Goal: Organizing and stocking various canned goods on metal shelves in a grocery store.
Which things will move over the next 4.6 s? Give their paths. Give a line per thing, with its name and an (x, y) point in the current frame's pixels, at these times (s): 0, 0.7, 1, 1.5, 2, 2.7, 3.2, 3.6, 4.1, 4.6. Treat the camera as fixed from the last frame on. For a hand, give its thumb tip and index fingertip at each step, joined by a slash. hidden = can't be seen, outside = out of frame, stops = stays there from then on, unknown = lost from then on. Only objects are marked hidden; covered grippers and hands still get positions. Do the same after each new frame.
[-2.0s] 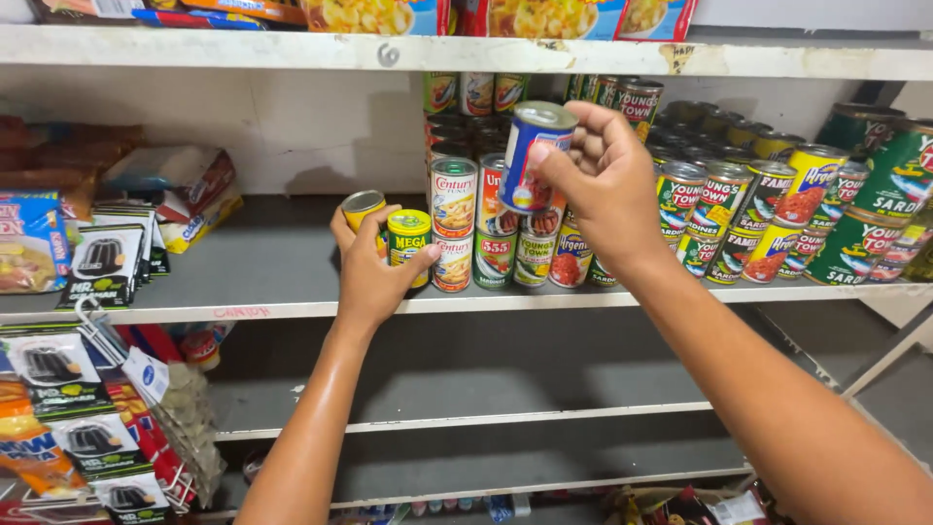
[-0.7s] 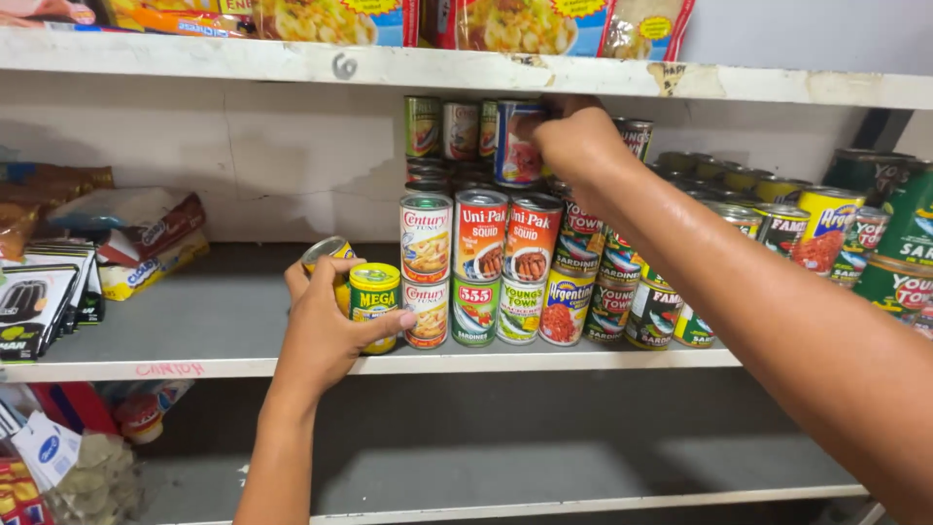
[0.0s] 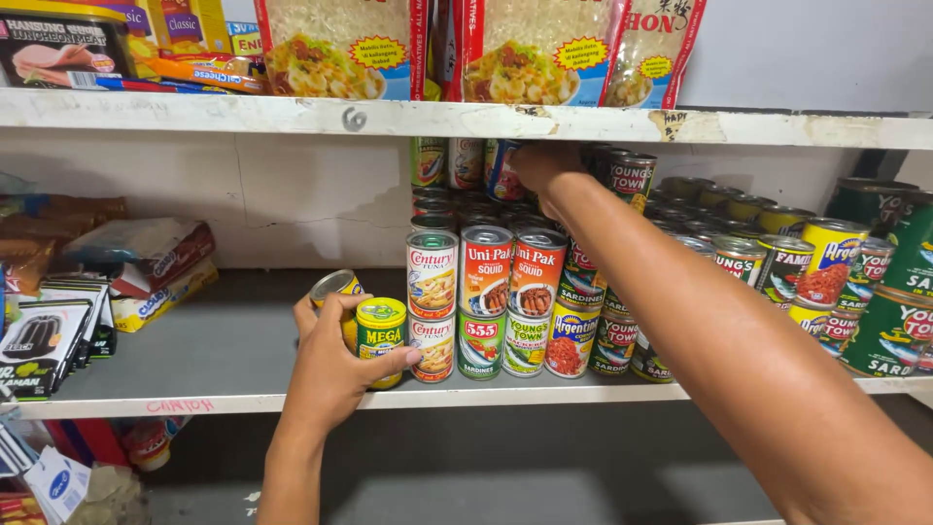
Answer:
green and yellow Mega sardines can: (380, 340) (380, 346) (379, 345) (380, 345) (379, 341) (373, 349) (343, 341) (317, 339) (311, 313) (370, 197)
left hand: (417, 353)/(363, 301) (415, 358)/(362, 308) (415, 359)/(363, 307) (414, 357)/(362, 308) (413, 352)/(363, 306) (401, 355)/(356, 310) (379, 343)/(334, 311) (351, 335)/(312, 305) (332, 342)/(300, 273) (397, 220)/(373, 195)
right hand: (503, 155)/(519, 129) (509, 138)/(511, 126) (509, 138)/(510, 123) (506, 151)/(502, 130) (500, 161)/(503, 134) (424, 366)/(416, 349) (389, 383)/(391, 363) (326, 399)/(352, 357) (339, 375)/(362, 357) (336, 385)/(340, 381)

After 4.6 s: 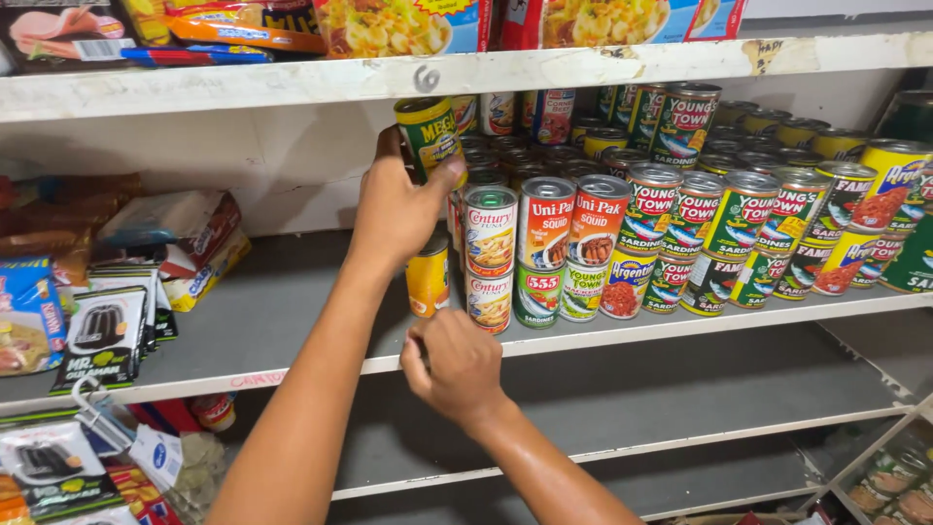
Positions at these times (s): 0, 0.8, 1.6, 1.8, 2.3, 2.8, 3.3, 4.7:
green and yellow Mega sardines can: (430, 140) (489, 127) (499, 120) stops
tall yellow Argentina can: (427, 277) (427, 277) (427, 277) (427, 277) (427, 277) (427, 277) (427, 277) (379, 283)
left hand: (457, 164)/(425, 138) (504, 134)/(488, 84) (511, 121)/(498, 81) (512, 125)/(498, 83) (512, 126)/(497, 80) (507, 128)/(493, 71) (458, 148)/(444, 124) (411, 283)/(380, 256)
right hand: (413, 336)/(419, 332) (406, 339)/(411, 334) (402, 338)/(408, 332) (403, 337)/(411, 333) (401, 337)/(419, 344) (396, 336)/(418, 344) (404, 337)/(410, 334) (403, 338)/(405, 318)

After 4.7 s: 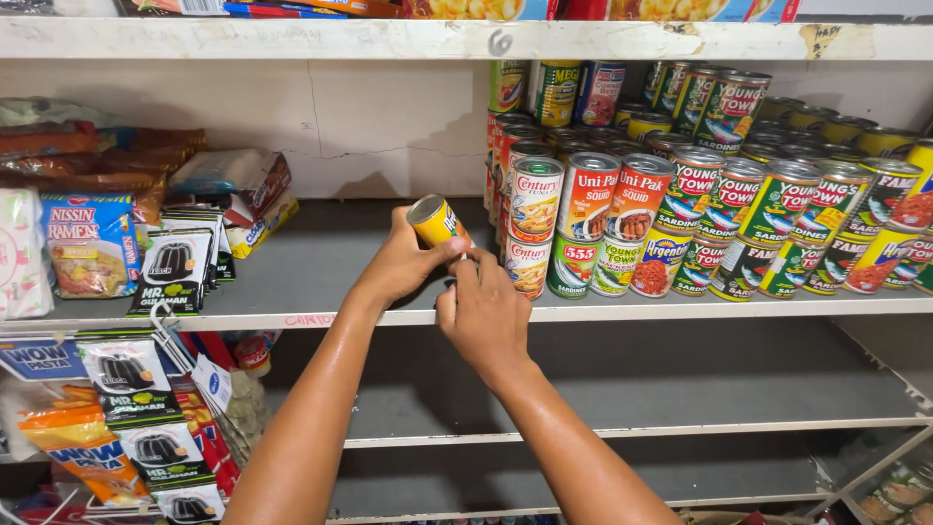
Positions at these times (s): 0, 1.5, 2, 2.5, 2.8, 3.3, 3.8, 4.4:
tall yellow Argentina can: (440, 230) (489, 97) (507, 84) (520, 87) stops
left hand: (462, 238)/(431, 213) (490, 105)/(479, 79) (502, 84)/(498, 67) (514, 88)/(514, 71) (515, 90)/(515, 73) (515, 88)/(509, 71) (495, 127)/(472, 110) (422, 290)/(421, 271)
right hand: (455, 287)/(458, 268) (452, 289)/(459, 280) (453, 287)/(458, 275) (451, 287)/(456, 274) (452, 288)/(457, 275) (453, 290)/(458, 276) (454, 287)/(460, 275) (454, 275)/(467, 244)

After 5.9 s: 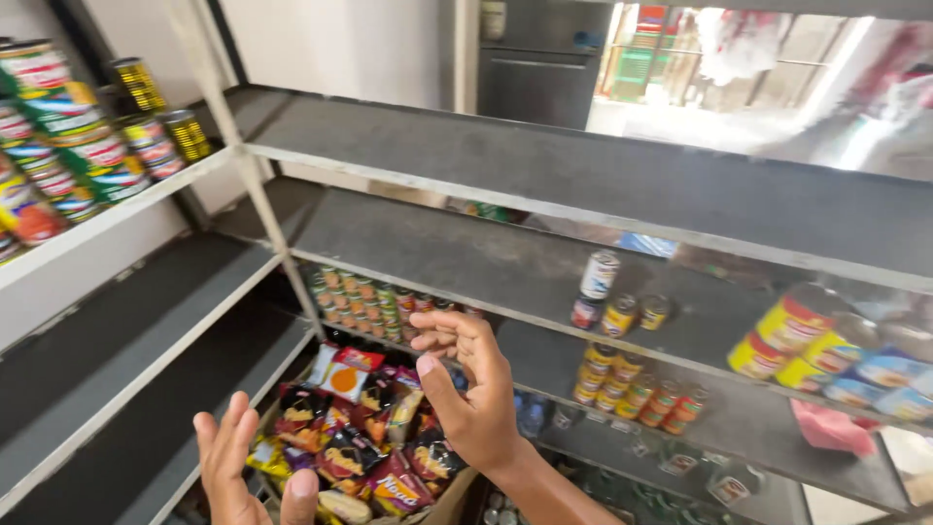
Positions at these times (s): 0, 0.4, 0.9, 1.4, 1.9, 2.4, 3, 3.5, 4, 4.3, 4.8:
white Uni-Pak mackerel can: (599, 276) (599, 276) (599, 276) (599, 276) (599, 276) (621, 253) (607, 274) (582, 298) (510, 357) (422, 425) outside
blue pull-tab can: (586, 311) (586, 311) (586, 311) (586, 311) (586, 311) (608, 289) (602, 316) (581, 347) hidden hidden hidden
short yellow Argentina can: (653, 312) (653, 312) (653, 312) (653, 312) (653, 312) (653, 312) (685, 282) (683, 291) (556, 345) (475, 390) outside
left hand: (305, 462)/(247, 420) (461, 425)/(413, 369) (517, 402)/(491, 349) (567, 412)/(553, 366) (594, 279)/(576, 260) (626, 264)/(609, 255) (608, 292)/(593, 283) (584, 320)/(569, 304) (518, 373)/(489, 330) (452, 427)/(419, 387) outside
right hand: (424, 361)/(431, 318) (551, 351)/(560, 313) (602, 350)/(619, 322) (633, 367)/(645, 346) (660, 354)/(673, 338) (677, 355)/(690, 339) (662, 296)/(683, 277) (662, 302)/(691, 295) (542, 365)/(554, 317) (476, 403)/(477, 345) (333, 521)/(318, 458)

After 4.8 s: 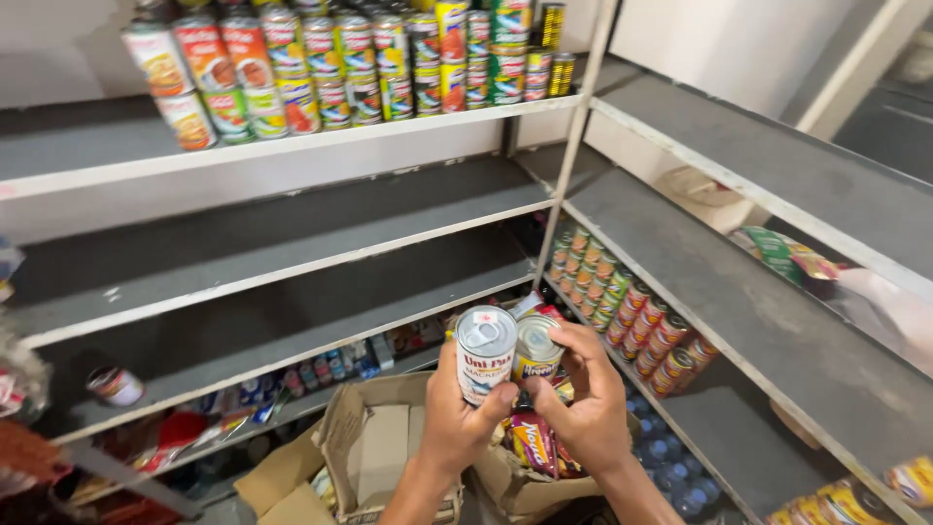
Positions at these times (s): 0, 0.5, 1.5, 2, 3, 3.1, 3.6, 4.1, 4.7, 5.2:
white Uni-Pak mackerel can: (485, 354) (217, 201) (65, 79) (63, 77) (45, 69) (40, 67) (27, 65) (19, 59) stops
blue pull-tab can: hidden hidden (112, 145) (114, 142) (96, 133) (91, 131) (75, 126) (60, 118) stops
short yellow Argentina can: (536, 350) (306, 214) (256, 12) (271, 12) (285, 22) (284, 23) (271, 11) (298, 23) (290, 21) (286, 17)
left hand: (511, 388)/(489, 348) (315, 259)/(300, 237) (109, 97)/(85, 105) (108, 100)/(91, 113) (103, 99)/(89, 113) (102, 98)/(87, 112) stops
right hand: (533, 383)/(553, 334) (341, 262)/(354, 215) (245, 18)/outside (265, 4)/outside outside outside outside outside outside outside

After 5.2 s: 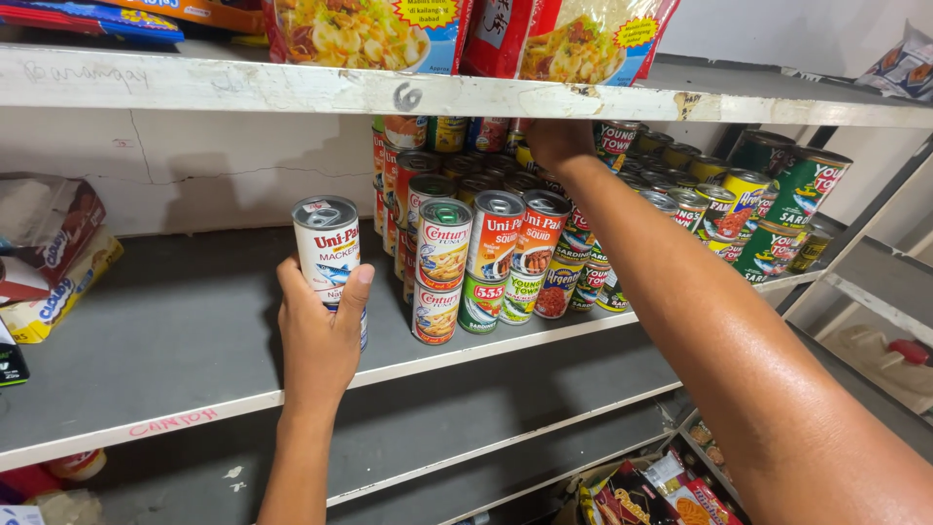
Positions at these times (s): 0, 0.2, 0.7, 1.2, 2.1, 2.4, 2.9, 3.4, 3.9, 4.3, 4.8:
white Uni-Pak mackerel can: (329, 246) (327, 246) (325, 246) (326, 245) (327, 242) (324, 241) (325, 237) (336, 247) (397, 196) (489, 168) (521, 149)
blue pull-tab can: (350, 321) (348, 320) (347, 322) (348, 322) (352, 320) (350, 319) (344, 312) (346, 321) (344, 301) (341, 299) (349, 298)
left hand: (368, 268)/(323, 262) (369, 267)/(324, 261) (364, 267)/(319, 263) (365, 265)/(320, 260) (368, 263)/(323, 259) (368, 260)/(323, 260) (377, 271)/(328, 264) (368, 286)/(332, 259) (371, 301)/(328, 244) (370, 299)/(326, 242) (377, 297)/(337, 245)
right hand: (528, 114)/(524, 98) (530, 114)/(524, 99) (542, 121)/(531, 92) (539, 137)/(526, 112) (538, 115)/(523, 87) (532, 132)/(525, 94) (457, 247)/(445, 224) (337, 279)/(358, 206) (384, 218)/(415, 154) (474, 181)/(515, 112) (513, 150)/(537, 122)

